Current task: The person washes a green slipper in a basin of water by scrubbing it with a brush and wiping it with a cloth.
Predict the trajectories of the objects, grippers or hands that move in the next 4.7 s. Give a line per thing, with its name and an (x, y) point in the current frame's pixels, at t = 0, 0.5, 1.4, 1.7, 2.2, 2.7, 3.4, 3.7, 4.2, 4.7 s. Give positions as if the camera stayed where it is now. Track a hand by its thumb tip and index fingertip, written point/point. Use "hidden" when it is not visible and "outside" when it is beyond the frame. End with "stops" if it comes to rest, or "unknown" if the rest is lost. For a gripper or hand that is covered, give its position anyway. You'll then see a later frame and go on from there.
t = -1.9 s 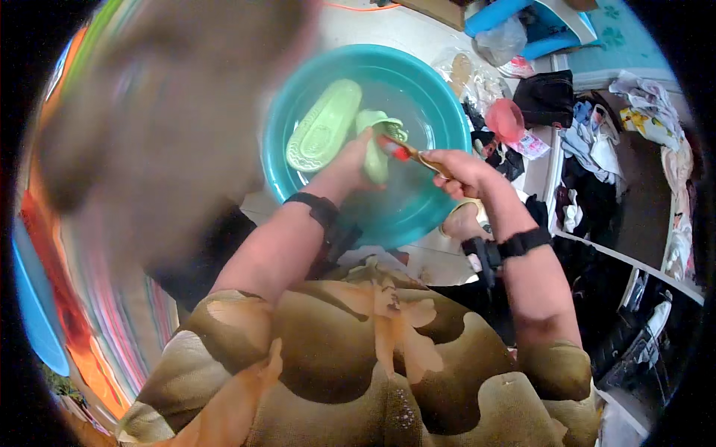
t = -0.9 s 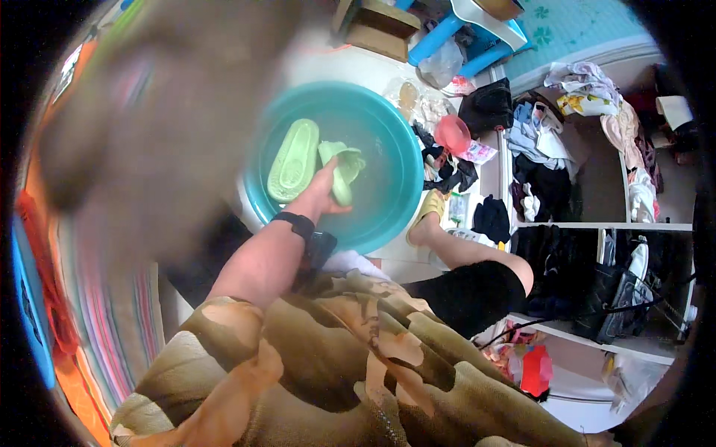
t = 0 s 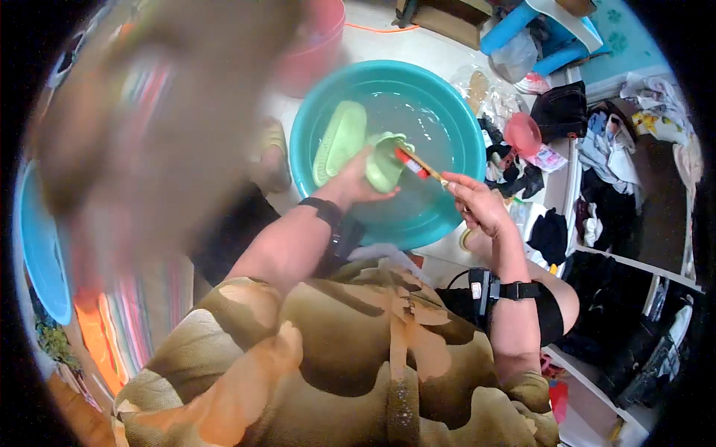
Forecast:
wooden scrub brush with red bristles: (421, 165) (396, 165) (390, 168) (402, 176) (397, 167) (394, 177) (401, 176) (409, 185) (392, 173) (387, 175)
left hand: (369, 145)/(392, 160) (380, 154)/(396, 177) (382, 156)/(395, 177) (382, 154)/(394, 173) (389, 162)/(396, 177) (377, 155)/(383, 175) (385, 159)/(388, 175) (381, 158)/(390, 174) (372, 147)/(380, 166) (363, 150)/(373, 170)
right hand: (451, 186)/(445, 179) (395, 174)/(394, 161) (394, 177)/(394, 178) (397, 178)/(400, 188) (394, 169)/(393, 174) (401, 192)/(400, 199) (393, 182)/(396, 178) (422, 168)/(434, 152) (547, 151)/(540, 126) (637, 255)/(633, 244)

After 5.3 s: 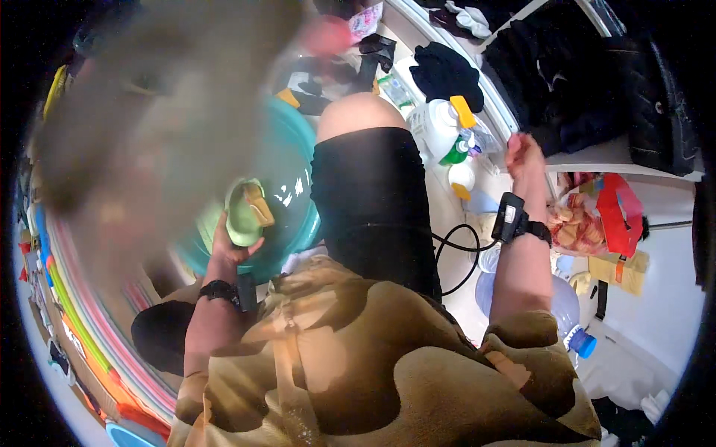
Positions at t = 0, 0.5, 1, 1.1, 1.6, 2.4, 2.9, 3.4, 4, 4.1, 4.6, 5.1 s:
light green slipper: (244, 211) (244, 218) (239, 221) (249, 218) (248, 214) (257, 206) (256, 205) (275, 208) (259, 192) (258, 189) (265, 187) (256, 202)
wooden scrub brush with red bristles: (257, 205) (259, 214) (253, 217) (263, 213) (262, 210) (271, 207) (271, 204) (289, 204) (266, 181) (266, 179) (264, 188) hidden
cream cloth: hidden (502, 237) (501, 239) (510, 244) (539, 194) (381, 104) (364, 101) (360, 101) (339, 212) (331, 248) (295, 256) (295, 256)
left hand: (223, 211)/(245, 209) (223, 216)/(244, 217) (220, 218)/(239, 220) (228, 214)/(247, 216) (228, 210)/(249, 212) (241, 207)/(260, 207) (239, 211)/(257, 210) (263, 211)/(277, 212) (256, 202)/(264, 197) (253, 199)/(264, 194) (258, 186)/(284, 186) (244, 201)/(266, 195)
right hand: (524, 134)/(518, 134) (471, 202)/(472, 206) (468, 222)/(473, 222) (479, 222)/(483, 224) (563, 206)/(565, 204) (394, 84)/(380, 87) (401, 93)/(383, 87) (392, 88)/(381, 82) (340, 157)/(309, 137) (305, 197)/(295, 195) (291, 210)/(265, 181) (279, 199)/(261, 186)

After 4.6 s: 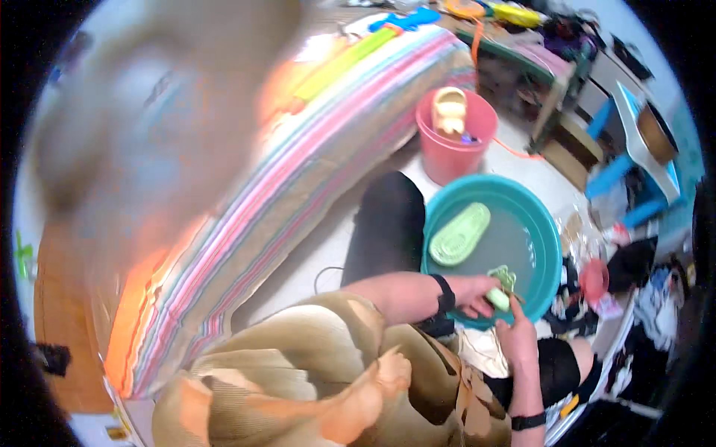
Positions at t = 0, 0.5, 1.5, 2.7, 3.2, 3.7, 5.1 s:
light green slipper: (500, 288) (495, 289) (503, 285) (518, 288) (516, 284) (506, 284) (502, 283)
cream cloth: (483, 350) (483, 350) (506, 323) (490, 295) (502, 298) (513, 319) hidden
left hand: (505, 285)/(500, 301) (497, 279)/(496, 291) (504, 315)/(498, 316) (514, 277)/(512, 286) (517, 288)/(508, 290) (509, 253)/(506, 258) (129, 267)/(124, 256)
right hand: (502, 326)/(517, 297) (506, 312)/(512, 293) (525, 295)/(522, 301) (527, 294)/(523, 298) (523, 289)/(519, 297) (532, 291)/(528, 291) (515, 253)/(512, 265)

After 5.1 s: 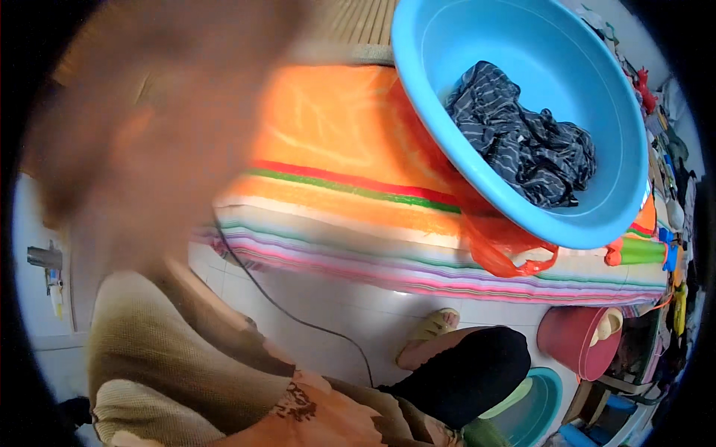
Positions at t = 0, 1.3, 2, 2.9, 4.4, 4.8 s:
light green slipper: (483, 434) (471, 433) outside stops
white remote control: hidden (647, 250) hidden (641, 319) hidden hidden
left hand: (202, 65)/(209, 47) (626, 264)/(645, 226) outside outside outside outside
right hand: (510, 431)/(499, 431) outside outside outside outside outside

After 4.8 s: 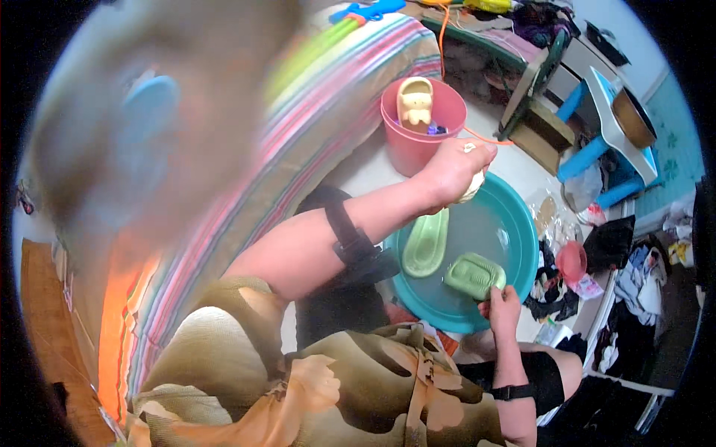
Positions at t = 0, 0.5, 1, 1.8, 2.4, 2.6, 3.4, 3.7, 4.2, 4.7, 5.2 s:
light green slipper: (475, 276) (473, 274) (474, 276) (477, 277) (482, 261) (468, 266) (448, 259) (455, 262) (458, 259) (450, 258) (460, 259)
wooden scrub brush with red bristles: hidden hidden hidden hidden hidden (472, 266) (455, 268) (464, 271) (463, 266) (458, 265) (471, 263)
cream cloth: (472, 177) (360, 70) hidden hidden hidden hidden hidden hidden hidden hidden hidden
left hand: (493, 146)/(485, 169) (370, 73)/(359, 46) (277, 67)/(266, 46) (275, 34)/(254, 25) (484, 252)/(472, 260) (465, 265)/(461, 273) (435, 266)/(430, 263) (445, 268)/(440, 264) (449, 265)/(443, 263) (443, 262)/(441, 263) (458, 260)/(457, 264)
right hand: (495, 288)/(495, 298) (495, 288)/(495, 295) (496, 292)/(495, 298) (494, 290)/(493, 295) (475, 285)/(486, 279) (454, 290)/(465, 282) (548, 305)/(546, 306) (594, 362)/(599, 354) (556, 419)/(570, 409) (590, 349)/(598, 340) (538, 324)/(549, 292)

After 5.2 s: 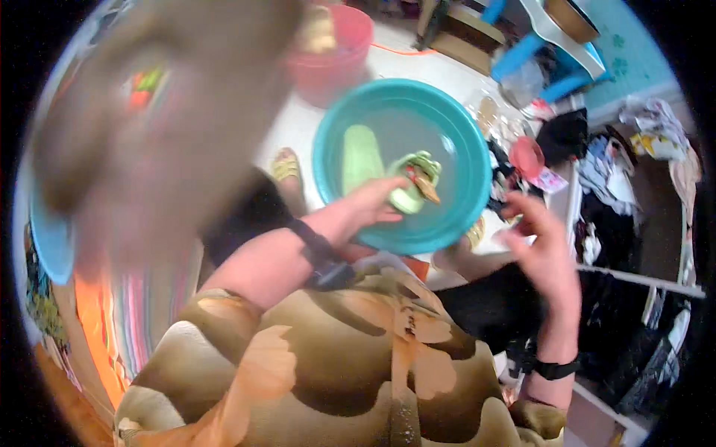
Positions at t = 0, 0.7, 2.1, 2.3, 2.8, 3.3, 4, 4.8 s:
light green slipper: (412, 182) (423, 186) (417, 198) (418, 198) (415, 199) stops
left hand: (409, 183)/(410, 188) (381, 112)/(370, 127) (157, 34)/(153, 45) (117, 82)/(113, 79) (124, 113)/(125, 95) (126, 114)/(129, 98) (129, 96)/(119, 112) (174, 27)/(161, 27)
right hand: (514, 235)/(518, 199) (433, 207)/(441, 190) (434, 212)/(442, 196) stops

